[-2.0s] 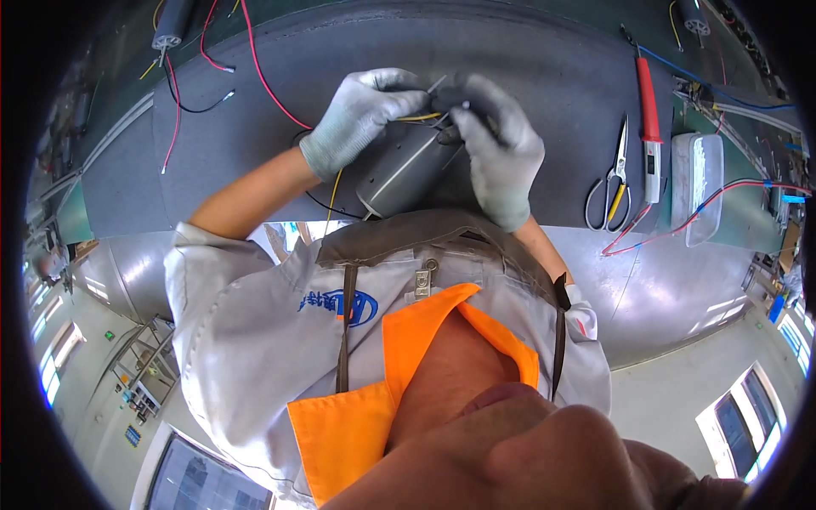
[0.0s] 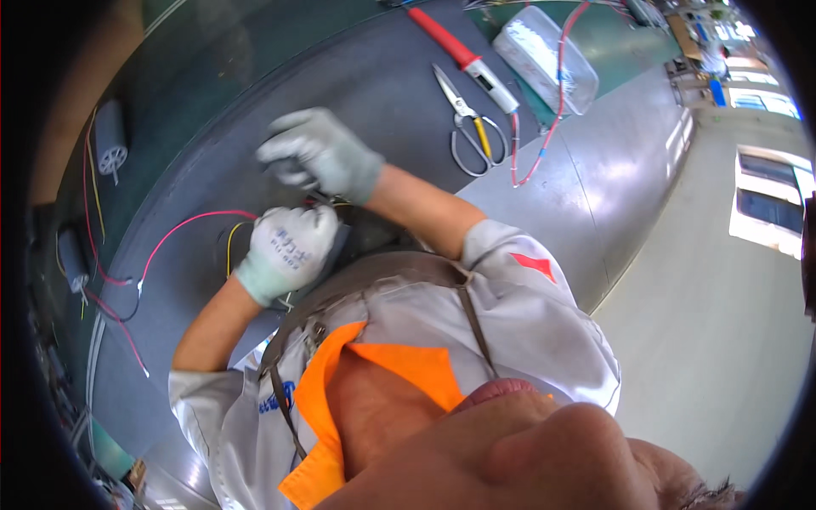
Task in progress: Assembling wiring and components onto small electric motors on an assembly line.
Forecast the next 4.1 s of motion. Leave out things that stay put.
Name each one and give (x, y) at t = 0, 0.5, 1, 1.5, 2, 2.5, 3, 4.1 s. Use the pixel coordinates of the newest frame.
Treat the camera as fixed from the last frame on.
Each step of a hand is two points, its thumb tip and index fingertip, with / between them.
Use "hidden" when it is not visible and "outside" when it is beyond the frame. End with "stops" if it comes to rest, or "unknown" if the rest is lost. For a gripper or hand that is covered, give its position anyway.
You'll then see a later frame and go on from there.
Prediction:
grey cylindrical motor with wires: (326, 255) (311, 254) (309, 251) (309, 251) (287, 180) hidden hidden hidden
scissors with yellow grip: (465, 117) (468, 114) (446, 164) (421, 157) (431, 140) stops
black test clip on blue cable: (383, 7) (383, 7) (383, 7) (383, 7) (383, 7) (383, 7) (326, 171) (298, 176)
white cable tie: hidden (346, 132) (311, 142) (234, 233) hidden hidden hidden hidden
left hand: (312, 232)/(314, 212) (340, 188)/(326, 171) (296, 135)/(323, 124) (226, 238)/(254, 236) (308, 182)/(270, 142) (199, 217)/(208, 196) (259, 220)/(277, 206) (253, 192)/(268, 173)
right hand: (285, 145)/(299, 150) (480, 160)/(481, 133) (433, 199)/(428, 156) (416, 179)/(419, 140) (298, 154)/(299, 155) (497, 14)/(494, 1) (327, 183)/(317, 172) (486, 91)/(484, 59)

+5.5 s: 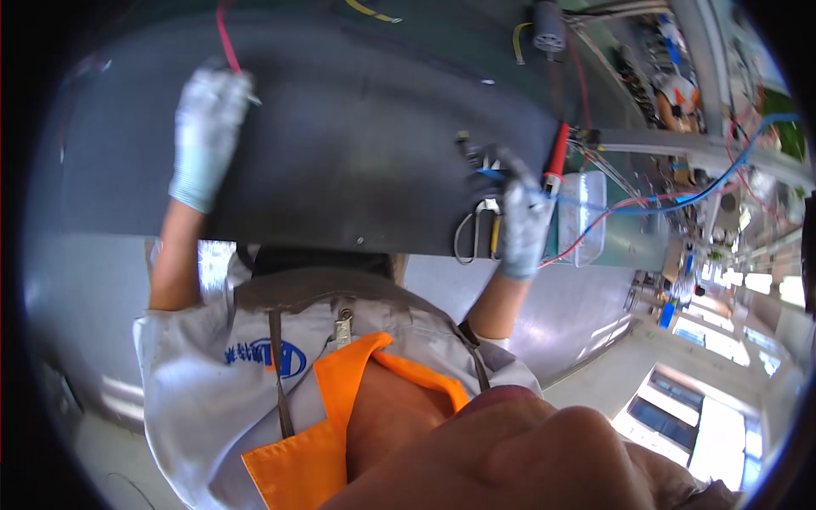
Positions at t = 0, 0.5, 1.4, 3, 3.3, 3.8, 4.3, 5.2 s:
grey cylindrical motor with wires: (548, 25) (525, 15) (517, 3) (331, 142) (324, 155) (345, 222) stops
black test clip on blue cable: (474, 156) hidden hidden (513, 92) stops
left hand: (241, 95)/(228, 88) (141, 144)/(124, 119) (324, 65)/(326, 31) (345, 80)/(307, 97) (334, 95)/(313, 94) (350, 167)/(338, 153) (361, 169)/(339, 160) (354, 155)/(300, 188)
right hand: (493, 188)/(486, 172) (540, 46)/(553, 36) (504, 29)/(536, 15) (181, 319)/(168, 320) (526, 156)/(530, 139) (567, 178)/(570, 173) (596, 178)/(601, 172) (349, 232)/(341, 209)

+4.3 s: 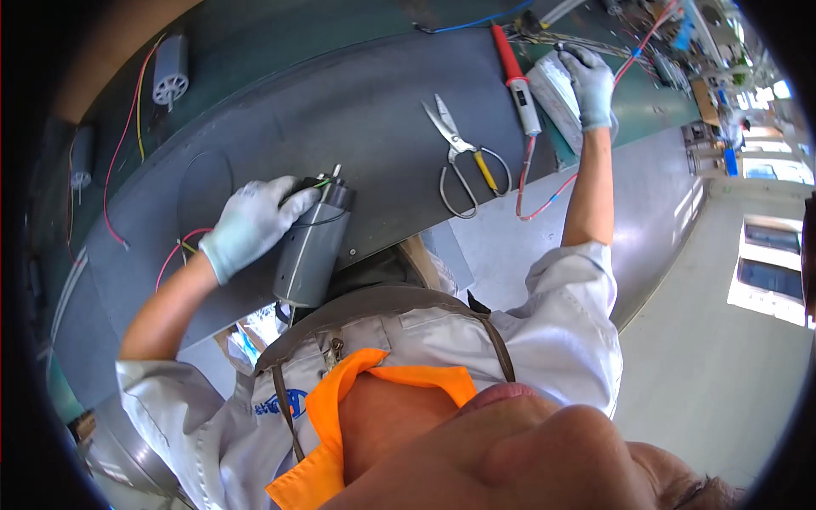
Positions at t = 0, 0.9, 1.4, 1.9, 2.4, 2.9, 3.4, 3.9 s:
grey cylindrical motor with wires: (314, 245) (306, 255) (315, 257) (315, 258) (314, 255) (324, 260) (333, 251) (329, 265)
white cable tie: hidden (296, 217) (332, 169) (330, 176) (333, 170) (343, 175) (364, 161) (359, 197)
left hand: (308, 195)/(293, 196) (283, 192)/(260, 244) (313, 187)/(315, 177) (312, 186)/(315, 178) (312, 185)/(314, 175) (332, 185)/(337, 173) (327, 199)/(323, 179) (339, 222)/(340, 203)
right hand: (562, 55)/(564, 47) (329, 252)/(307, 238) (348, 174)/(346, 138) (344, 176)/(337, 138) (349, 168)/(344, 133) (344, 182)/(332, 161) (384, 140)/(384, 139) (374, 180)/(361, 189)

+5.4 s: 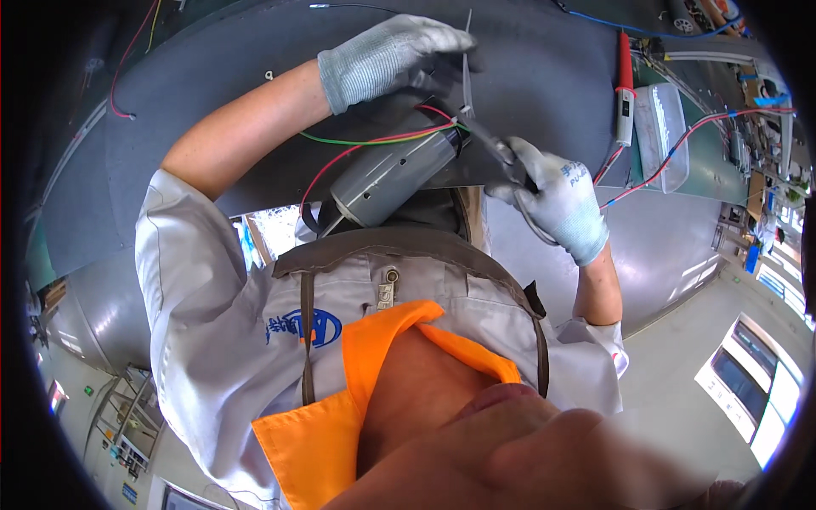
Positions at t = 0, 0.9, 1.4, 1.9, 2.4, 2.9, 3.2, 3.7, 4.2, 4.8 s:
grey cylindrical motor with wires: (395, 170) outside outside stops
scissors with yellow grip: (507, 161) (567, 129) stops
red and white test probe: (625, 88) (625, 88) (625, 88) (625, 88) (625, 88) (625, 88) (625, 88) (585, 37) outside (628, 101)
black test clip on blue cable: (560, 6) (560, 6) (560, 6) (464, 140) (488, 111) (495, 99) (466, 93) (465, 90) (462, 83) (448, 100)
left hand: (453, 55)/(475, 47) outside (331, 27)/(344, 3) outside (453, 60)/(474, 66) (470, 69)/(491, 71) (441, 56)/(474, 61) (404, 54)/(449, 54) (401, 46)/(444, 43) (416, 49)/(439, 58)
right hand: (497, 193)/(511, 140) outside (670, 39)/(661, 29) (462, 150)/(446, 139) (512, 124)/(502, 68) (507, 111)/(512, 52) (462, 116)/(487, 49) (595, 54)/(605, 41) (523, 12)/outside (530, 131)/(524, 94)

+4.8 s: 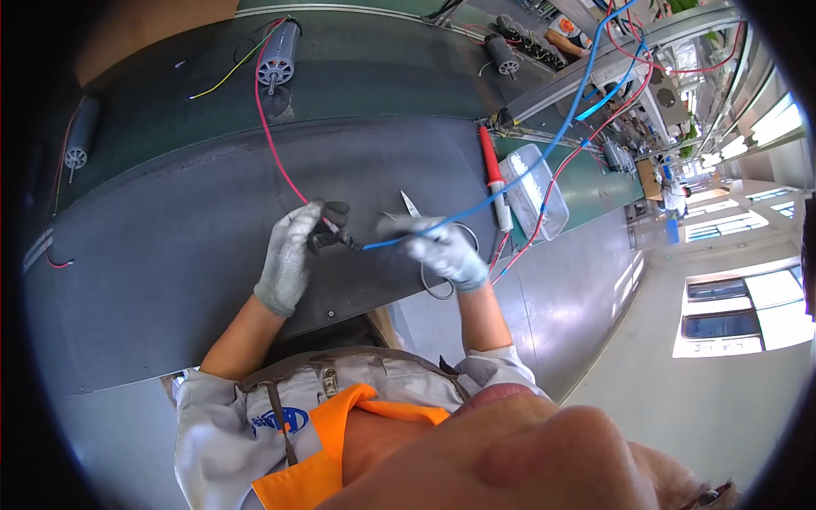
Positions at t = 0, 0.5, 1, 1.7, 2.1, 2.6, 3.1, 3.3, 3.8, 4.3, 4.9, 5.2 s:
grey cylindrical motor with wires: (502, 55) (502, 55) (488, 50) (406, 69) (275, 241) (302, 250) (314, 266) (331, 282) (342, 282) (340, 289) (322, 288) (314, 292)
black test clip on blue cable: (343, 237) (459, 146) stops
white cable tie: hidden hidden hidden hidden hidden hidden hidden hidden hidden hidden (416, 185) (352, 272)
left hand: (309, 207)/(328, 209) (291, 271)/(306, 242) (433, 258)/(451, 236) (389, 163)/(390, 135) (286, 195)/(280, 158) (265, 173)/(269, 202) (281, 206)/(273, 207) (279, 236)/(273, 234) (291, 233)/(281, 237) (300, 232)/(279, 241) (297, 241)/(274, 270) (296, 239)/(268, 271)
right hand: (406, 249)/(396, 219) (417, 161)/(416, 143) (500, 64)/(510, 66) (400, 90)/(417, 69) (335, 242)/(326, 199) (221, 350)/(225, 341) (518, 157)/(516, 152) (502, 158)/(503, 156) (521, 156)/(521, 154) (536, 154)/(537, 146) (428, 182)/(429, 168) (395, 242)/(375, 232)

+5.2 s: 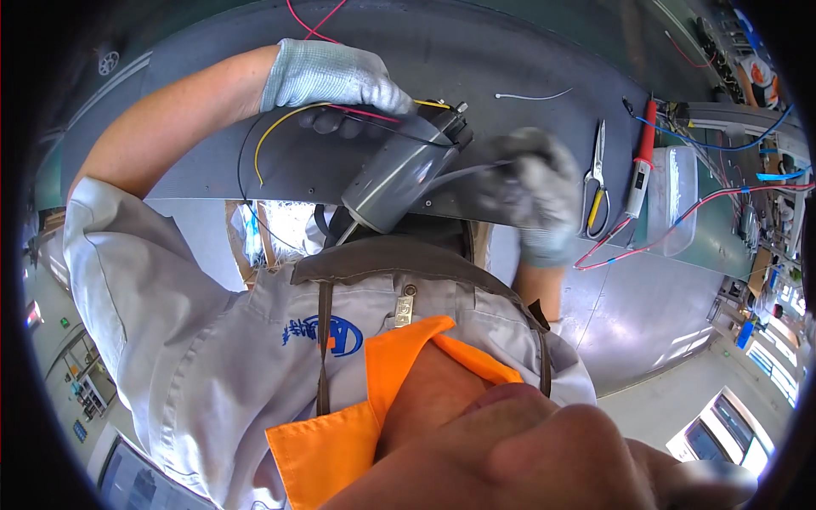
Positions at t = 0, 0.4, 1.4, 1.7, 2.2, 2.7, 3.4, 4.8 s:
grey cylindrical motor with wires: (402, 172) (395, 176) (418, 188) (423, 193) (434, 192) (416, 194) (421, 190) (444, 116)
scissors with yellow grip: (595, 178) (595, 178) (595, 178) (595, 178) (595, 178) (595, 178) (587, 204) (588, 177)
white cable tie: (465, 172) (408, 135) (475, 114) (476, 120) (505, 115) (486, 155) (533, 113) hidden
left hand: (416, 110)/(368, 131) (403, 102)/(376, 144) (462, 118)/(466, 111) (460, 122)/(471, 112) (456, 142)/(460, 134) (432, 151)/(445, 141) (489, 140)/(494, 136) (455, 104)/(454, 52)
right hand: (530, 164)/(511, 142) (421, 189)/(428, 162) (487, 117)/(470, 92) (499, 120)/(498, 106) (530, 106)/(526, 110) (509, 131)/(494, 141) (566, 246)/(591, 216) (475, 100)/(467, 108)

